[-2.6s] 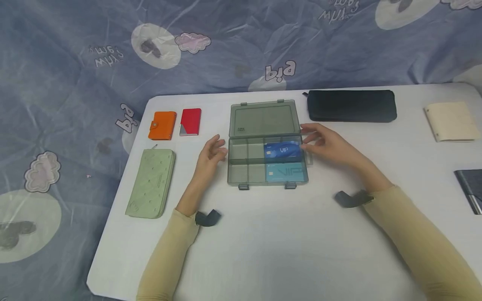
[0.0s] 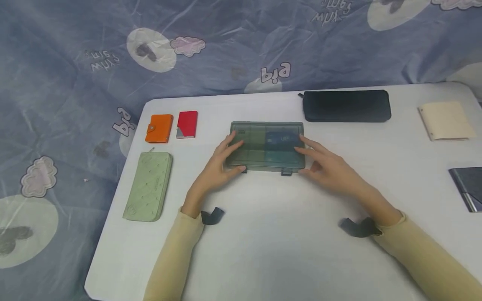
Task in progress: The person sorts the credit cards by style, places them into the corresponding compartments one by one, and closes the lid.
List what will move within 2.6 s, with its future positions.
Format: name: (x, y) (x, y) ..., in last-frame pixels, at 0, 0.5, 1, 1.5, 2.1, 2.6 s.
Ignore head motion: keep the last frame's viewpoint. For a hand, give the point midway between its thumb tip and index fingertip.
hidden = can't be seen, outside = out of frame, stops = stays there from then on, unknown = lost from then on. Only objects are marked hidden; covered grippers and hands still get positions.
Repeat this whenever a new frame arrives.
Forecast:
left hand: (249, 156) (250, 164) (248, 168) (248, 166) stops
right hand: (304, 162) (298, 171) (299, 172) (299, 172) (297, 167) (293, 161)

